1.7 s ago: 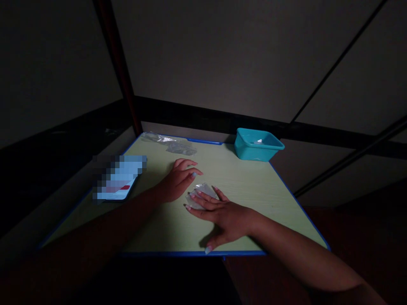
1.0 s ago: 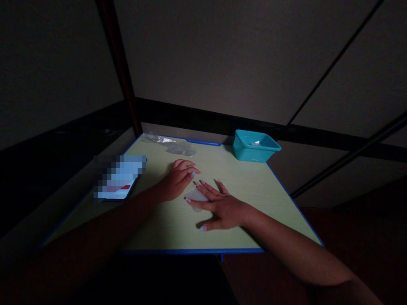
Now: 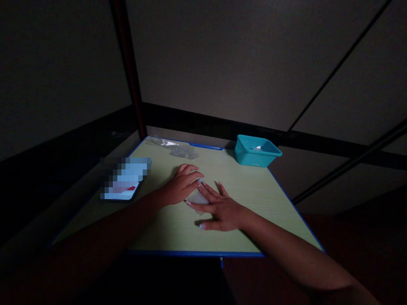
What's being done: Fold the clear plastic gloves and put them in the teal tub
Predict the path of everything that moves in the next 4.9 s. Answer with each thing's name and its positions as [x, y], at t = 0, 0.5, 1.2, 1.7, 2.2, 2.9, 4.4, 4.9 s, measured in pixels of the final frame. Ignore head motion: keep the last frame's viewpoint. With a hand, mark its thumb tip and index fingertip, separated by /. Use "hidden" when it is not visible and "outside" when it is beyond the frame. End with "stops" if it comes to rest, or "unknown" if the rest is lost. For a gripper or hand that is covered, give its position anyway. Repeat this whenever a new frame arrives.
clear plastic glove: [197, 197] [201, 201] [203, 200] [205, 202] [204, 200] [197, 198] [198, 194] [195, 194]
left hand: [199, 182]/[204, 179] [205, 200]/[201, 183] [203, 211]/[200, 173] [204, 194]/[205, 175] [201, 200]/[207, 184] [194, 190]/[200, 187] [195, 185]/[192, 185] [192, 183]/[190, 185]
right hand: [202, 232]/[189, 204] [208, 198]/[201, 179] [211, 199]/[203, 185] [217, 196]/[211, 179] [216, 196]/[210, 181] [207, 219]/[198, 194] [210, 197]/[205, 189] [205, 221]/[193, 195]

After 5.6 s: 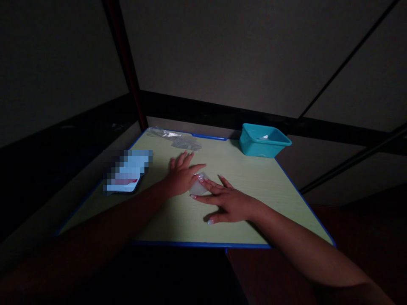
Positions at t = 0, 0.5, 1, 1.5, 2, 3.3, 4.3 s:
clear plastic glove: [200, 186] [200, 183] [202, 187] [203, 180] [206, 179] [209, 174] [251, 138]
left hand: [197, 175]/[204, 166] [195, 176]/[201, 164] [199, 183]/[205, 178] [203, 189]/[206, 171] [210, 190]/[209, 172] [206, 167]/[206, 170] [204, 170]/[208, 177]
right hand: [209, 224]/[195, 197] [208, 220]/[193, 198] [214, 200]/[208, 195] [211, 187]/[209, 185] [211, 184]/[212, 182] [213, 178]/[219, 180] [262, 137]/[264, 146]

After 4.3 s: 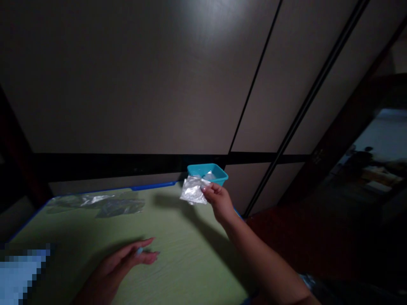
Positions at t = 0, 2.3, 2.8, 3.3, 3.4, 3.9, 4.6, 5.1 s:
clear plastic glove: [121, 208] [121, 208] [121, 208] [121, 208] [121, 208] [120, 208] [123, 239] [136, 231]
left hand: [145, 249]/[153, 253] [141, 245]/[153, 253] [143, 245]/[155, 252] [137, 236]/[140, 245] [136, 233]/[138, 240] [124, 225]/[128, 228] [139, 239]/[141, 227] [128, 234]/[130, 236]
right hand: [202, 187]/[206, 193] [193, 178]/[192, 177] unknown

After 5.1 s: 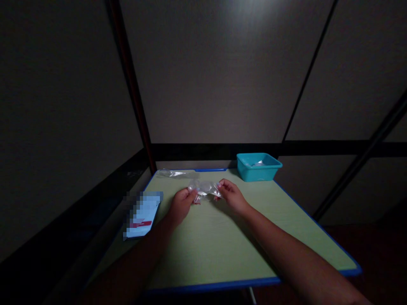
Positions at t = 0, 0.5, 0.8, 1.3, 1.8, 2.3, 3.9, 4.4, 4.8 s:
clear plastic glove: [204, 189] [209, 186] [206, 200] [194, 220] [195, 229] [197, 227] [191, 211] [198, 205] [206, 201]
left hand: [200, 189]/[199, 194] [194, 185]/[194, 194] [173, 176]/[199, 183] [210, 212]/[209, 214] [212, 209]/[207, 206] [209, 201]/[210, 205] [206, 203]/[193, 198] [191, 184]/[189, 196] [190, 182]/[202, 193]
right hand: [217, 184]/[219, 190] [233, 171]/[236, 183] [228, 176]/[229, 190] [218, 184]/[220, 197] [210, 196]/[214, 201] [209, 197]/[212, 206] [206, 200]/[203, 200] [212, 187]/[211, 186] [207, 197]/[204, 190]

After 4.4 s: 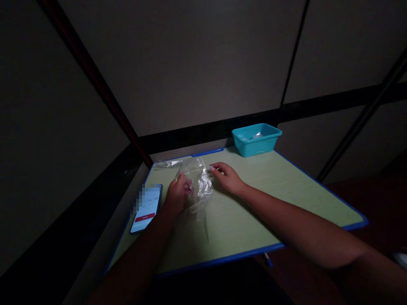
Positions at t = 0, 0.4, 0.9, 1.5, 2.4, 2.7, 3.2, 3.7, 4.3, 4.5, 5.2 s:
clear plastic glove: [198, 190] [204, 186] [204, 190] [211, 200] [212, 195] [208, 185] [207, 197] [211, 200] [214, 189] [214, 186] [210, 179]
left hand: [186, 171]/[187, 183] [185, 170]/[199, 179] [177, 172]/[190, 176] [187, 173]/[203, 172] [197, 177]/[200, 180] [193, 176]/[193, 180] [200, 179]/[197, 183] [206, 184]/[202, 188] [197, 180]/[195, 180] [200, 184]/[197, 181] [186, 172]/[188, 178]
right hand: [210, 170]/[209, 169] [204, 182]/[201, 174] [218, 162]/[216, 166] [210, 171]/[212, 170] [222, 155]/[219, 164] [223, 154]/[221, 163] [214, 168]/[217, 160] [216, 166]/[218, 172] [225, 157]/[225, 165] [226, 156]/[227, 163] [229, 155]/[228, 163]

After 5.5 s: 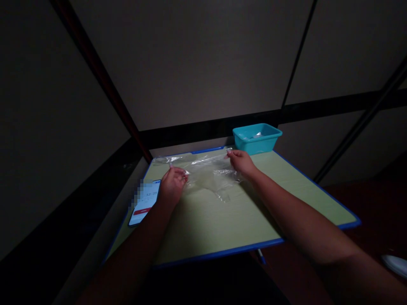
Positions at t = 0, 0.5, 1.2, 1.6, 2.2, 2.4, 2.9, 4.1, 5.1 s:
clear plastic glove: [210, 174] [215, 185] [216, 187] [217, 196] [221, 201] stops
left hand: [173, 163]/[180, 172] [180, 170]/[195, 174] [176, 167]/[189, 164] [176, 169]/[189, 171] [206, 190]/[205, 192] [204, 196]/[206, 190] [201, 190]/[203, 192] [213, 193]/[215, 193] [218, 205]/[208, 180]
right hand: [227, 150]/[225, 159] [227, 162]/[229, 169] [225, 158]/[222, 165] [228, 170]/[230, 175] [221, 167]/[224, 170] [217, 175]/[221, 180] [217, 179]/[220, 182] [213, 186]/[206, 179] [206, 192]/[201, 176]

